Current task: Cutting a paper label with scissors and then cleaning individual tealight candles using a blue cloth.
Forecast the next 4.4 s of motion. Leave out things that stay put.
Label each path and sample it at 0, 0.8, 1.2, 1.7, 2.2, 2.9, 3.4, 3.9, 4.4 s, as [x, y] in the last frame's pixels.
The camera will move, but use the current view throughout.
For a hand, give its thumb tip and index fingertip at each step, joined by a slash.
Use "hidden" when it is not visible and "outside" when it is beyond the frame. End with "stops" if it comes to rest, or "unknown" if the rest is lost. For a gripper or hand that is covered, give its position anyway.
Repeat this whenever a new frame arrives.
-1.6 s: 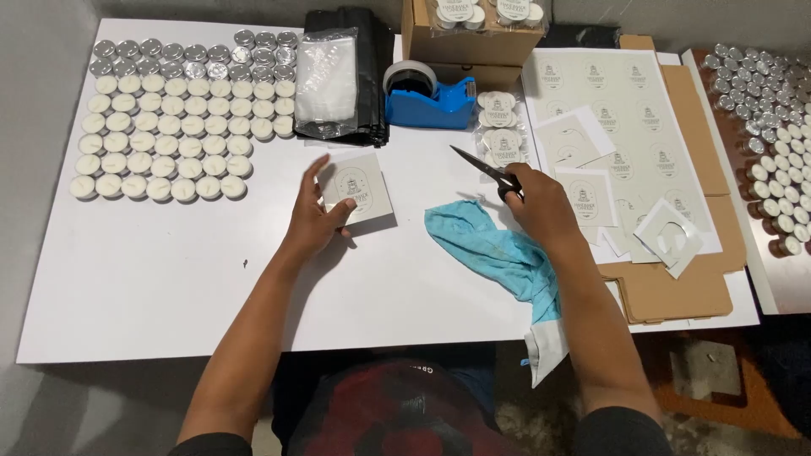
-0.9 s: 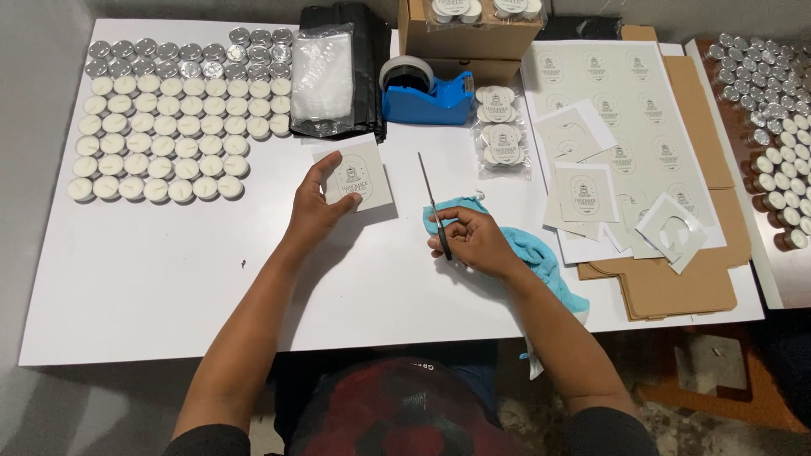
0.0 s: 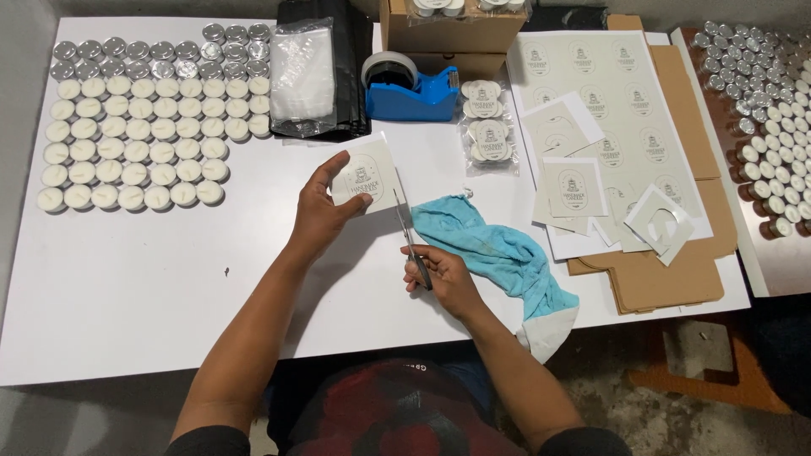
printed paper label: [365, 179] [378, 187] [381, 186] [381, 187] [380, 186] [380, 187] [389, 194] stops
left hand: [366, 200]/[345, 157] [380, 211]/[360, 165] [382, 211]/[362, 164] [384, 210]/[363, 163] [384, 210]/[363, 163] [383, 211]/[363, 164] [390, 221]/[373, 170] stops
right hand: [406, 265]/[402, 252] [402, 262]/[400, 247] [402, 262]/[402, 246] [402, 264]/[403, 246] [403, 264]/[405, 246] [401, 267]/[405, 246] [404, 260]/[408, 240] [404, 261]/[407, 242] [404, 261]/[421, 244]

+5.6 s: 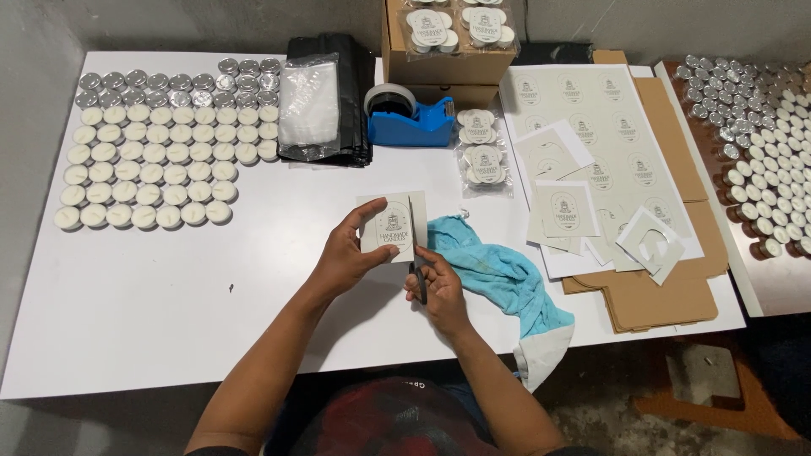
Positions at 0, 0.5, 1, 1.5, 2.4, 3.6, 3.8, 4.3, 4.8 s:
left hand: [392, 253]/[381, 204] [392, 255]/[381, 205] [398, 262]/[389, 210] [397, 263]/[388, 209] [393, 268]/[391, 213] [382, 234]/[367, 189] [381, 232]/[365, 185] [381, 240]/[369, 191] [381, 245]/[372, 192]
right hand: [406, 278]/[415, 248] [404, 279]/[413, 249] [411, 274]/[418, 245] [408, 275]/[417, 244] [419, 277]/[422, 247] [420, 281]/[424, 249] [418, 281]/[422, 249] [421, 285]/[423, 253] [422, 288]/[423, 255]

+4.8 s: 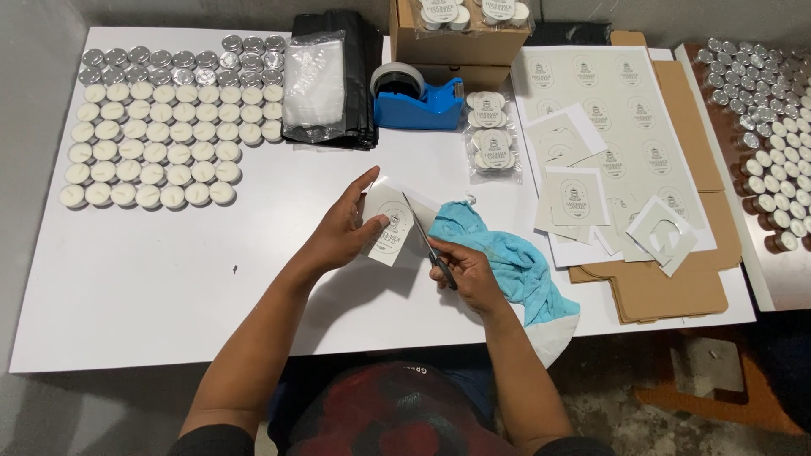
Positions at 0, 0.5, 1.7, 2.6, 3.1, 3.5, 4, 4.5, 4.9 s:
left hand: [387, 227]/[378, 173] [382, 223]/[377, 167] [397, 221]/[398, 226] [393, 218]/[388, 217] [390, 219]/[387, 219] [385, 222]/[383, 221] [382, 224]/[380, 220] [390, 228]/[389, 218] [387, 228]/[387, 218]
right hand: [428, 273]/[429, 240] [426, 278]/[427, 242] [427, 258]/[433, 223] [429, 265]/[436, 230] [429, 268]/[434, 233] [430, 270]/[433, 235] [430, 272]/[433, 237] [432, 267]/[432, 228] [433, 269]/[433, 230]

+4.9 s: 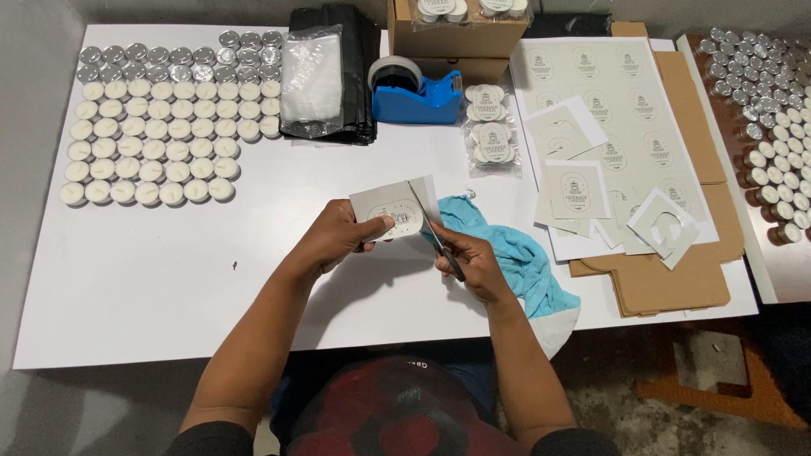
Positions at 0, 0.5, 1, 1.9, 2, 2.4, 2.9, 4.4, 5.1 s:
printed paper label: [394, 218] [390, 219] [388, 206] [387, 200] [387, 200] [385, 201] [383, 203] [394, 200] [391, 206]
left hand: [387, 223]/[387, 212] [382, 228]/[385, 219] [382, 207]/[382, 213] [391, 204]/[392, 210] [391, 204]/[392, 209] [389, 205]/[387, 208] [385, 209]/[382, 210] [397, 209]/[393, 212] [390, 213]/[385, 217]
right hand: [434, 264]/[433, 225] [434, 266]/[433, 228] [424, 261]/[426, 226] [418, 257]/[425, 224] [419, 258]/[425, 224] [421, 260]/[427, 227] [419, 264]/[425, 230] [424, 259]/[427, 224] [429, 266]/[430, 230]

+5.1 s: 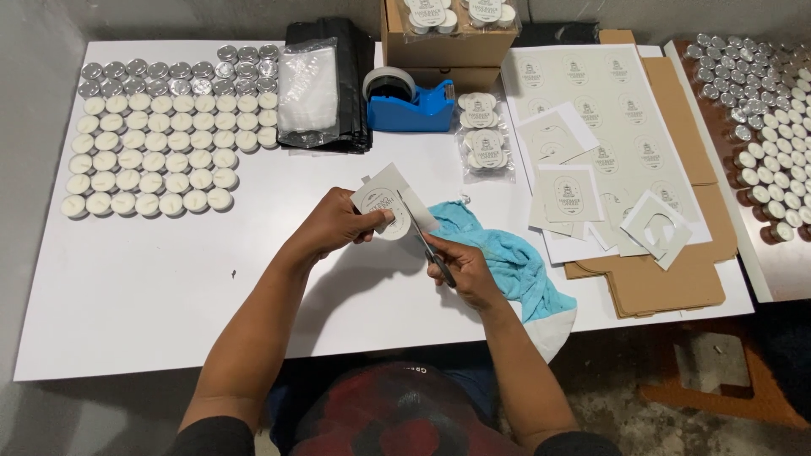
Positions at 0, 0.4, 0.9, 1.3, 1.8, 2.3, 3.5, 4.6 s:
left hand: [386, 219]/[381, 223] [384, 219]/[382, 224] [386, 212]/[383, 217] [391, 204]/[390, 215] [392, 205]/[391, 213] [391, 204]/[391, 210] [399, 213]/[397, 218] [399, 206]/[400, 217]
right hand: [426, 270]/[426, 235] [425, 272]/[424, 237] [423, 268]/[422, 237] [413, 265]/[416, 235] [413, 266]/[416, 235] [411, 266]/[415, 235] [411, 263]/[417, 230] [419, 263]/[417, 228]

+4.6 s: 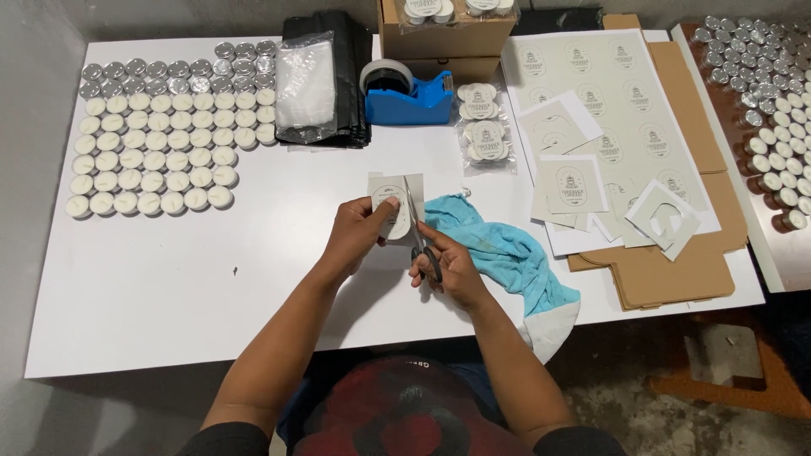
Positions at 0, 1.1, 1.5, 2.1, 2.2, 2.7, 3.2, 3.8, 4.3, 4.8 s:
printed paper label: [393, 210] [394, 217] [393, 218] [393, 219] [392, 219] [390, 219] [387, 221] [384, 223] stops
left hand: [397, 201]/[399, 212] [396, 210]/[398, 218] [396, 212]/[398, 218] [394, 214]/[395, 217] [393, 213]/[394, 216] [393, 214]/[392, 218] [389, 216]/[390, 219] [390, 218]/[389, 222] stops

